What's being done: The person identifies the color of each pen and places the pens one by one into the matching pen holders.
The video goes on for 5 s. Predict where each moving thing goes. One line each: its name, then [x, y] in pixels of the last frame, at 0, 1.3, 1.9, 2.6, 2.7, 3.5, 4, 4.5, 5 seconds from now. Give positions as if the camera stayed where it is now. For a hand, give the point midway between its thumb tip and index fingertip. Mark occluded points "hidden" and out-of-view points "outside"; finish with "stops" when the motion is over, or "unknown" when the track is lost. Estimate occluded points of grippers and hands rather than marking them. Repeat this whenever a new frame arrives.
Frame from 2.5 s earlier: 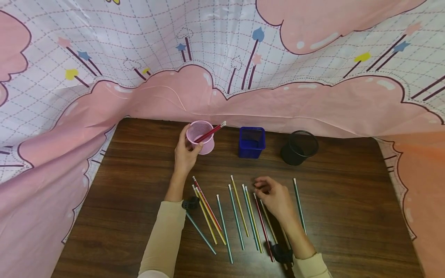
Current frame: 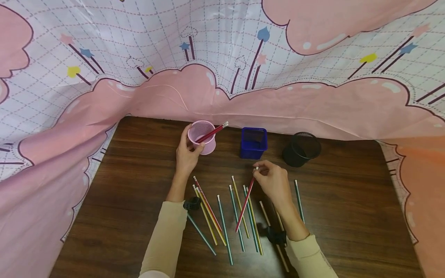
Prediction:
red pencil: [246, 200] [233, 161] [230, 147] [231, 136] [231, 134] [225, 124] [213, 133] stops
left hand: [202, 135] [202, 135] [201, 134] [202, 135] [202, 135] [201, 135] [201, 135] [199, 134] [192, 137]
right hand: [257, 169] [251, 137] [250, 126] [251, 116] [252, 114] [246, 107] [239, 112] [237, 115] [234, 119]

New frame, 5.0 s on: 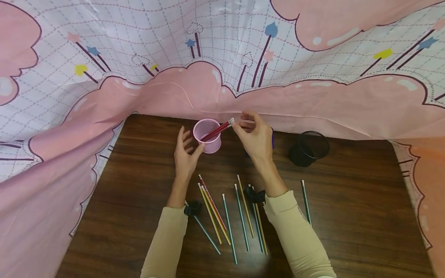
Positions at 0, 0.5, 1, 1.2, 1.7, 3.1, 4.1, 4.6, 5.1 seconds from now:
left hand: [197, 136] [191, 143] [189, 147] [190, 150] [196, 158] [204, 172] [210, 174] stops
right hand: [240, 118] [237, 125] [227, 129] [224, 131] [221, 132] [215, 132] stops

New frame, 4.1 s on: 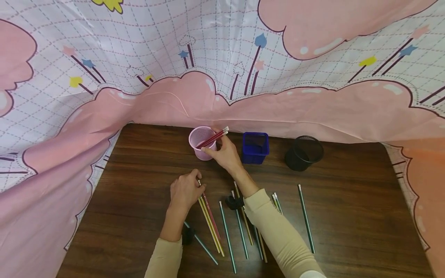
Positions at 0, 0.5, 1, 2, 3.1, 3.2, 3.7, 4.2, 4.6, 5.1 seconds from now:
red pencil: [210, 210] [208, 211] [207, 211] [208, 196] [197, 172] [197, 169] [190, 147] [187, 136] [185, 123] [185, 121]
left hand: [206, 181] [206, 182] [208, 180] [209, 168] [190, 145] [188, 143] [180, 123] [174, 114] [170, 102] [173, 102]

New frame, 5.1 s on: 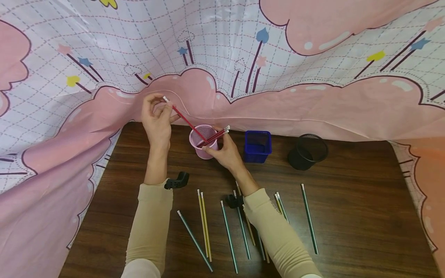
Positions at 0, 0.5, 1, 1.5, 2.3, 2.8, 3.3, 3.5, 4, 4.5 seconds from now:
red pencil: [185, 120] [193, 129] stops
left hand: [173, 100] [180, 102] [177, 103] [181, 109] [179, 118] [173, 125] [165, 134] [162, 138] [160, 151] [159, 163]
right hand: [211, 138] [211, 138] [211, 139] [217, 139] [224, 140] [237, 136] [254, 131] [257, 132] [262, 137] [263, 140]

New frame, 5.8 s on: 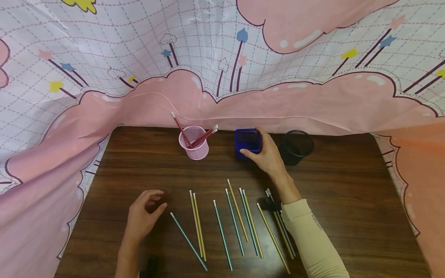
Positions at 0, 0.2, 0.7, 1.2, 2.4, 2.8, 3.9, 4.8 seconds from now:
teal pencil: [189, 242] [189, 242] [189, 242] [189, 242] [192, 211] [183, 205] [192, 174] [203, 150]
left hand: [169, 198] [173, 204] [179, 213] [181, 218] [176, 199] [169, 182] [178, 148] [190, 125]

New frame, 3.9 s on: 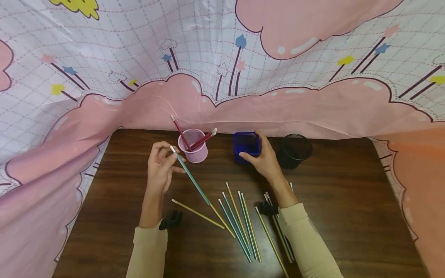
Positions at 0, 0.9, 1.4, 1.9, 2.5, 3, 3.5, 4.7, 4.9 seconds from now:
teal pencil: [191, 176] [202, 153] [207, 142] [221, 126] [230, 118] [234, 123] [238, 137] stops
left hand: [178, 150] [189, 128] [193, 117] [207, 102] [220, 96] [228, 101] [238, 109] [239, 117] [238, 124]

